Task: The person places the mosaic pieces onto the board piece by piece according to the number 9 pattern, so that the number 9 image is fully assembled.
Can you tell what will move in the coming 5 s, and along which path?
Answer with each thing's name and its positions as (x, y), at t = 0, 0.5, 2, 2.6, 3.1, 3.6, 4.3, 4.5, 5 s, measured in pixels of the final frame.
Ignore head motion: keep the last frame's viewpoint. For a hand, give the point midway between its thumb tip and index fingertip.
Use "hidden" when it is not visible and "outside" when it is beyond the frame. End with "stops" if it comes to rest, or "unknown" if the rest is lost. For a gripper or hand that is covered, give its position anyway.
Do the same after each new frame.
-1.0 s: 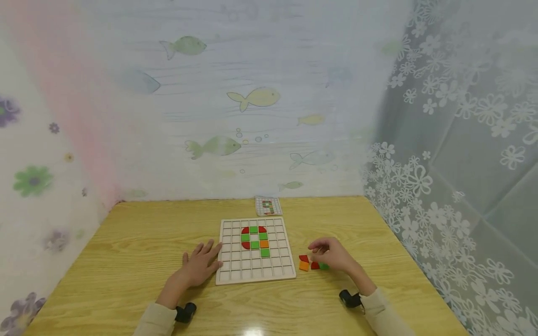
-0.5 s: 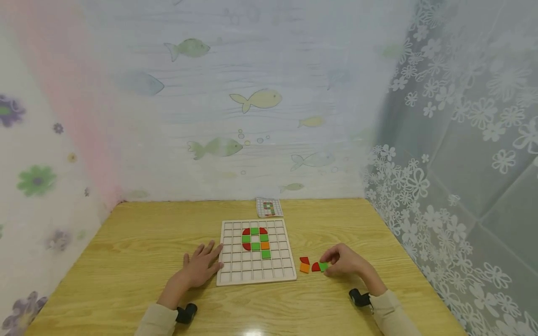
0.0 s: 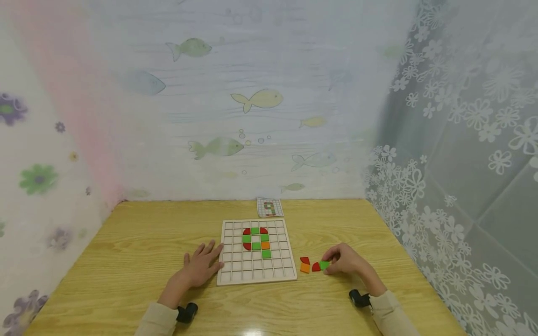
green square mosaic tile: (324, 265) (323, 263) (298, 253) (287, 265) (282, 269) (277, 267) (270, 263) stops
right hand: (321, 267) (320, 265) (298, 251) (286, 263) (282, 268) (277, 265) (270, 260) stops

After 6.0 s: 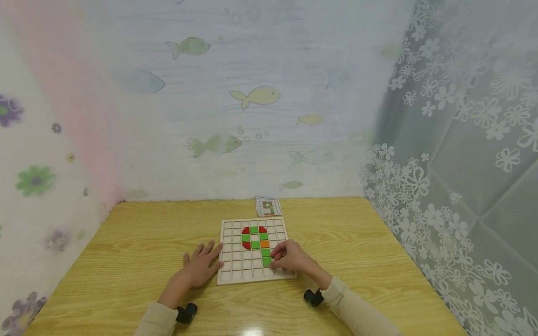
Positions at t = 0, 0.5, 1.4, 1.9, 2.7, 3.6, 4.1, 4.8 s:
red quarter-circle mosaic tile: hidden hidden (315, 267) (317, 266) (317, 268) (316, 255) (305, 259) (297, 261)
right hand: (269, 262) (279, 254) (309, 263) (312, 269) (313, 273) (309, 260) (301, 260) (293, 262)

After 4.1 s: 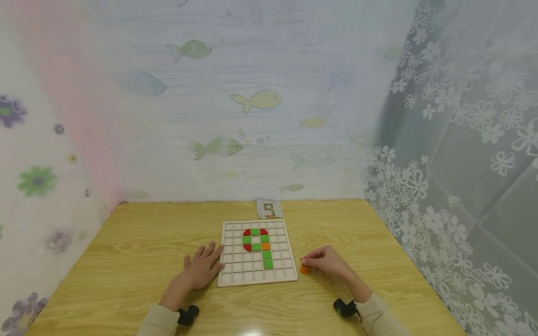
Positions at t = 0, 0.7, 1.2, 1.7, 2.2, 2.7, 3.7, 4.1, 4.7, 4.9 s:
red quarter-circle mosaic tile: (304, 259) (296, 262) (287, 272) (276, 273) (271, 274) stops
right hand: (301, 261) (292, 263) (285, 269) (275, 273) (269, 272) (268, 274) (272, 269) (291, 259) (303, 269) (303, 269)

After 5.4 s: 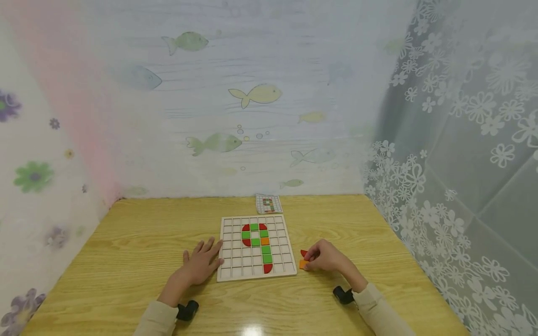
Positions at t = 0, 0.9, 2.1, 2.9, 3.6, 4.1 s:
orange square mosaic tile: (303, 264) (305, 261) (292, 268) (277, 273) (263, 269) (259, 268)
right hand: (303, 265) (304, 262) (292, 265) (277, 270) (262, 268) (259, 266)

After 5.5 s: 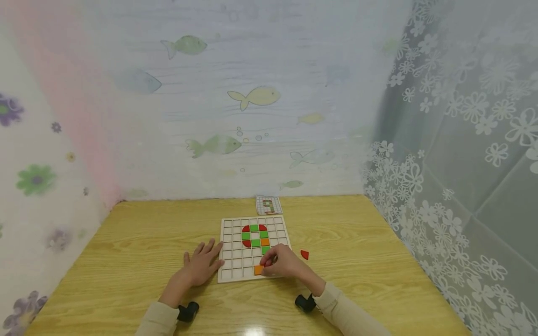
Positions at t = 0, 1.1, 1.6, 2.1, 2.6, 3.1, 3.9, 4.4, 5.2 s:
red quarter-circle mosaic tile: (305, 255) (305, 255) (305, 255) (303, 252) (304, 252) (305, 252) (302, 256) (301, 250) (288, 257)
right hand: (260, 270) (275, 260) (303, 255) (301, 254) (302, 255) (303, 255) (300, 257) (299, 254) (285, 259)

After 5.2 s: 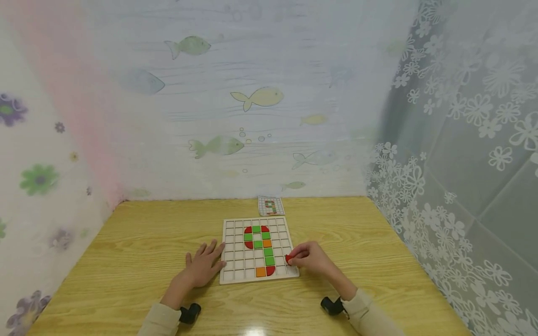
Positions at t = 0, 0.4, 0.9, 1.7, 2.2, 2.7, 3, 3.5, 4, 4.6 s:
red quarter-circle mosaic tile: (289, 259) (284, 262) (279, 265) (261, 272) (255, 271) (251, 271) stops
right hand: (287, 260) (281, 264) (277, 266) (260, 273) (253, 270) stops

